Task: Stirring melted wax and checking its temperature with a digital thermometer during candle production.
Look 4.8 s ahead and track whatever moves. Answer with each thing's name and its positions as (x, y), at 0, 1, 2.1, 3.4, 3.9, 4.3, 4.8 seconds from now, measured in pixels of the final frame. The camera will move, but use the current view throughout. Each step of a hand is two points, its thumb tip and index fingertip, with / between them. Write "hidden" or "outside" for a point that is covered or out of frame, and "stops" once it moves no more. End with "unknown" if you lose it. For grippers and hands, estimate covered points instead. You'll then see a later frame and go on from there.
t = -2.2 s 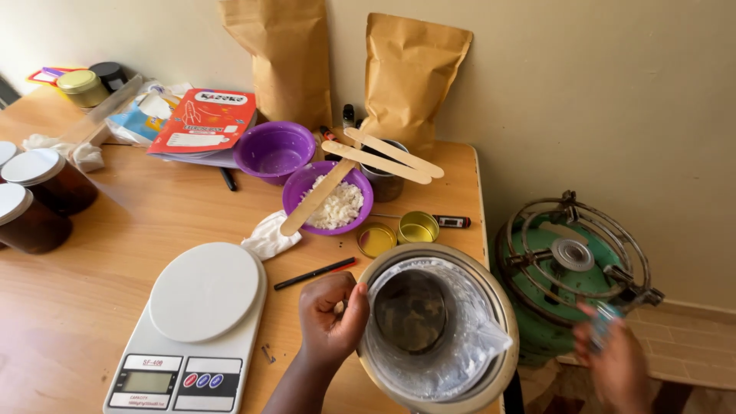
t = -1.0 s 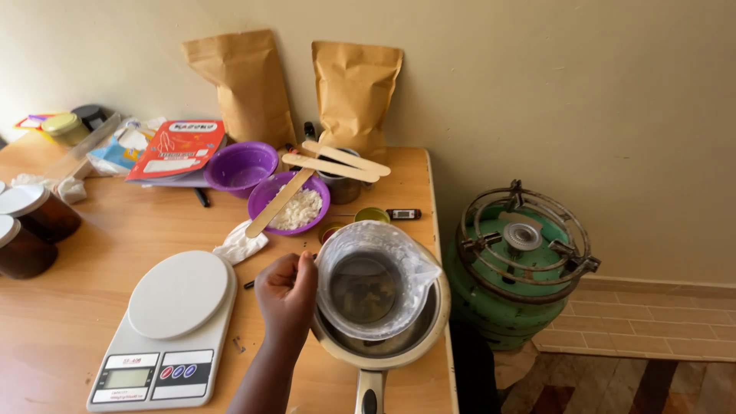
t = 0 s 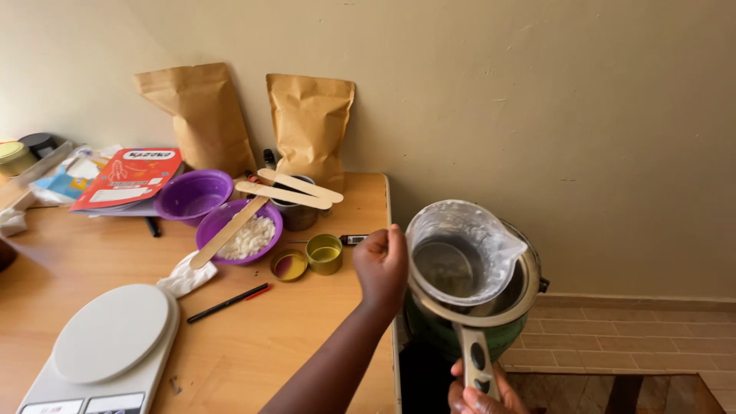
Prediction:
clear plastic measuring jug: (460, 253) (484, 209) (491, 214) (490, 212) (486, 205) stops
steel saucepan: (474, 287) (487, 235) stops
digital probe thermometer: (346, 239) (346, 239) (346, 239) hidden hidden (621, 270) (557, 240)
left hand: (394, 227)/(387, 261) (440, 199)/(432, 221) (450, 205)/(441, 227) (451, 201)/(448, 221) (443, 197)/(439, 220) (450, 201)/(445, 215) (450, 203)/(444, 215)
right hand: (469, 394)/(456, 371) (512, 313)/(491, 304) unknown

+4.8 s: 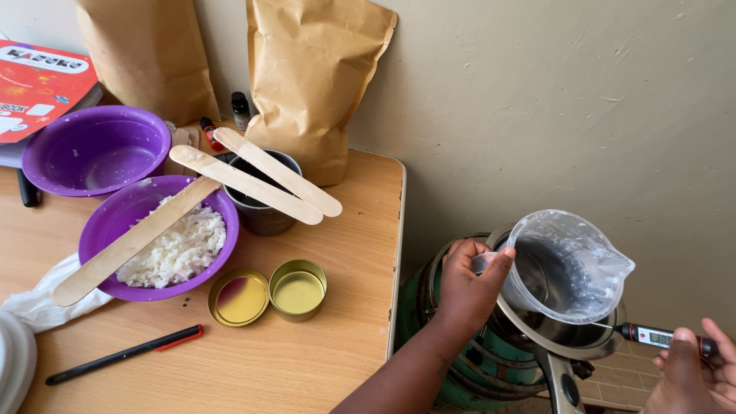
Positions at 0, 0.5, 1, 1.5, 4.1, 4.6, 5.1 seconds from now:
clear plastic measuring jug: (565, 266) (563, 267) (566, 269) (570, 274) (569, 272) (572, 283) (564, 277)
digital probe thermometer: (639, 334) (643, 337) (654, 340) (651, 336) hidden hidden (336, 299)
right hand: (684, 332)/(710, 322) (688, 333)/(710, 322) (711, 344)/(732, 330) (683, 332)/(705, 318) unknown

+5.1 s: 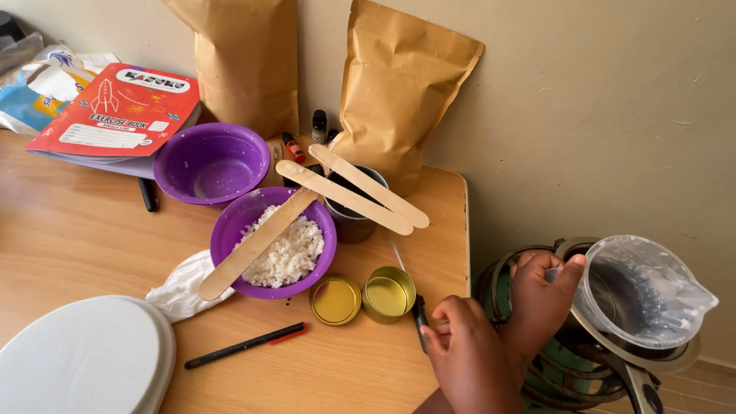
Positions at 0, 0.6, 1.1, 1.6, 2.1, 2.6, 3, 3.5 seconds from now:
clear plastic measuring jug: (642, 292) (648, 301) (639, 295) (637, 293) (645, 298) (644, 304) (653, 309) (655, 307)
flat wooden stirring stick: (344, 197) (344, 197) (344, 197) (347, 201) (395, 197) outside (693, 354) (659, 336)
left hand: (579, 262)/(563, 279) (584, 271)/(570, 285) (564, 260)/(555, 276) (568, 260)/(558, 275) (578, 265)/(563, 275) (588, 270)/(566, 286) (596, 274)/(573, 290) (601, 275)/(572, 292)
right hand: (424, 332)/(438, 325) (458, 356)/(453, 364) (429, 305)/(427, 299) (413, 237)/(402, 247) (469, 254)/(486, 238) outside outside (658, 351)/(642, 339)

